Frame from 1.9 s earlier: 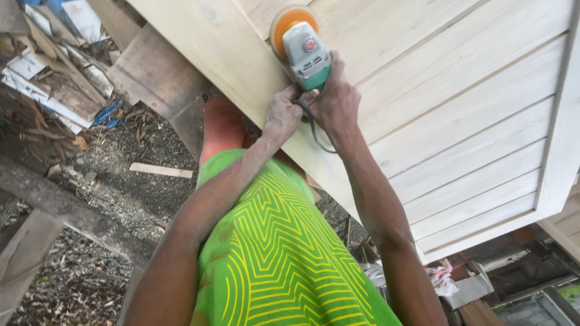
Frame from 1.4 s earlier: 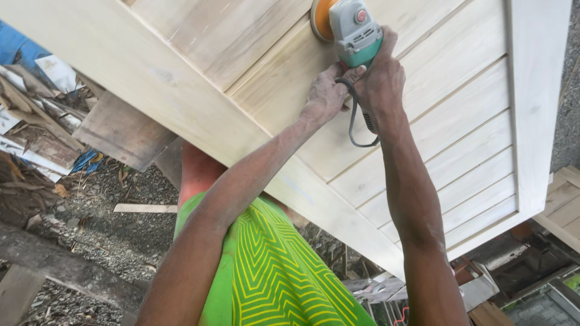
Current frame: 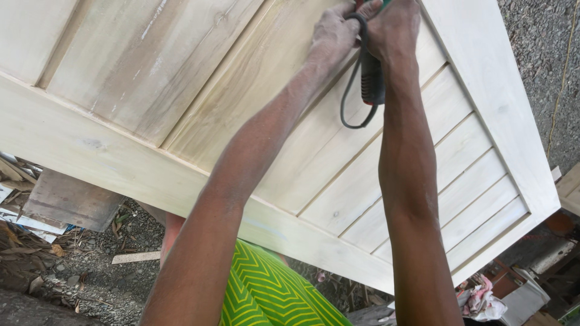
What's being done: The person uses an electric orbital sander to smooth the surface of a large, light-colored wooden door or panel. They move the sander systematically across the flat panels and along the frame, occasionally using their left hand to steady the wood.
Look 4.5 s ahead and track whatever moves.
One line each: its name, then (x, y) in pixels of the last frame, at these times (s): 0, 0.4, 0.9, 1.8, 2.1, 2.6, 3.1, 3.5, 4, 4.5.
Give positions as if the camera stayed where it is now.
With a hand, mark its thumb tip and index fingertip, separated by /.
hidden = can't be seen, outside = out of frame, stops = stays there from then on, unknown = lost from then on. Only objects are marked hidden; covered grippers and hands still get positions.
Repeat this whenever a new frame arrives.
teal and grey electric sander: (375, 23) (362, 60) (335, 134) (251, 223) (239, 210) (242, 202) (228, 214) (247, 230) (220, 212) (222, 213)
left hand: (369, 10)/(366, 16) (347, 14)/(350, 13) (334, 149)/(324, 140) (254, 237)/(248, 226) (241, 225)/(237, 217) (240, 217)/(236, 209) (229, 228)/(228, 221) (245, 245)/(240, 236) (224, 225)/(222, 214) (228, 227)/(225, 215)
right hand: (356, 12)/(381, 2) (336, 23)/(360, 10) (335, 144)/(351, 120) (246, 234)/(263, 209) (237, 221)/(250, 194) (231, 214)/(247, 189) (225, 225)/(234, 200) (240, 237)/(257, 215) (222, 223)/(228, 196) (222, 224)/(230, 195)

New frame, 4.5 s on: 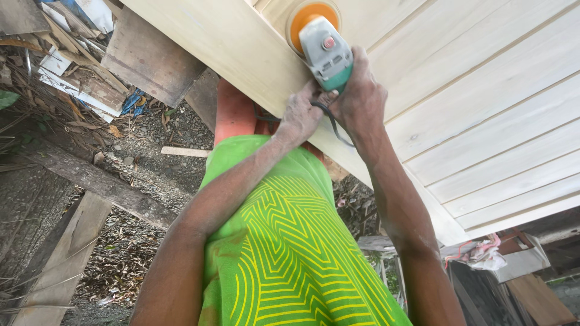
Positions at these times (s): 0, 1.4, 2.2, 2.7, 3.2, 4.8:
teal and grey electric sander: (333, 74) (332, 59) (413, 64) (372, 83) (469, 41) (531, 45)
left hand: (335, 93)/(328, 83) (330, 80)/(323, 76) (368, 103)/(366, 94) (329, 119)/(325, 84) (359, 154)/(368, 133) (351, 101)/(365, 76)
right hand: (327, 88)/(356, 47) (326, 75)/(357, 35) (390, 72)/(438, 44) (366, 96)/(401, 58) (460, 35)/(523, 4) (504, 5)/outside

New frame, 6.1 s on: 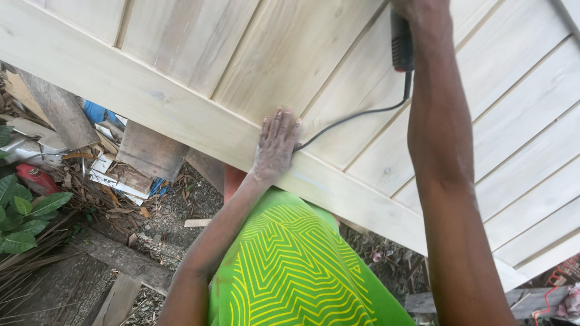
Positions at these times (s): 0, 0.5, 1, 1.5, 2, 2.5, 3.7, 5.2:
teal and grey electric sander: (401, 36) (284, 59) outside (257, 77) (218, 131) (184, 100) outside outside
left hand: (299, 145)/(300, 121) (287, 153)/(268, 108) (296, 70)/(283, 38) (262, 92)/(271, 91) (224, 143)/(231, 133) (187, 111)/(201, 106) (334, 52)/outside outside
right hand: (373, 14)/outside (296, 79)/(297, 26) outside (251, 97)/(265, 57) (206, 146)/(221, 110) (169, 116)/(183, 76) outside outside

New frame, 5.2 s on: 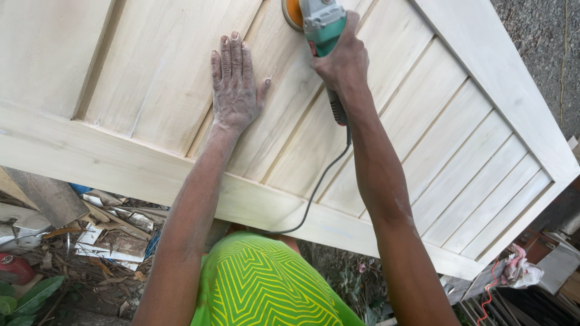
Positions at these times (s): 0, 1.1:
teal and grey electric sander: (326, 36) (374, 37)
left hand: (270, 79)/(240, 39) (247, 63)/(244, 33)
right hand: (315, 55)/(347, 14) (357, 49)/(390, 18)

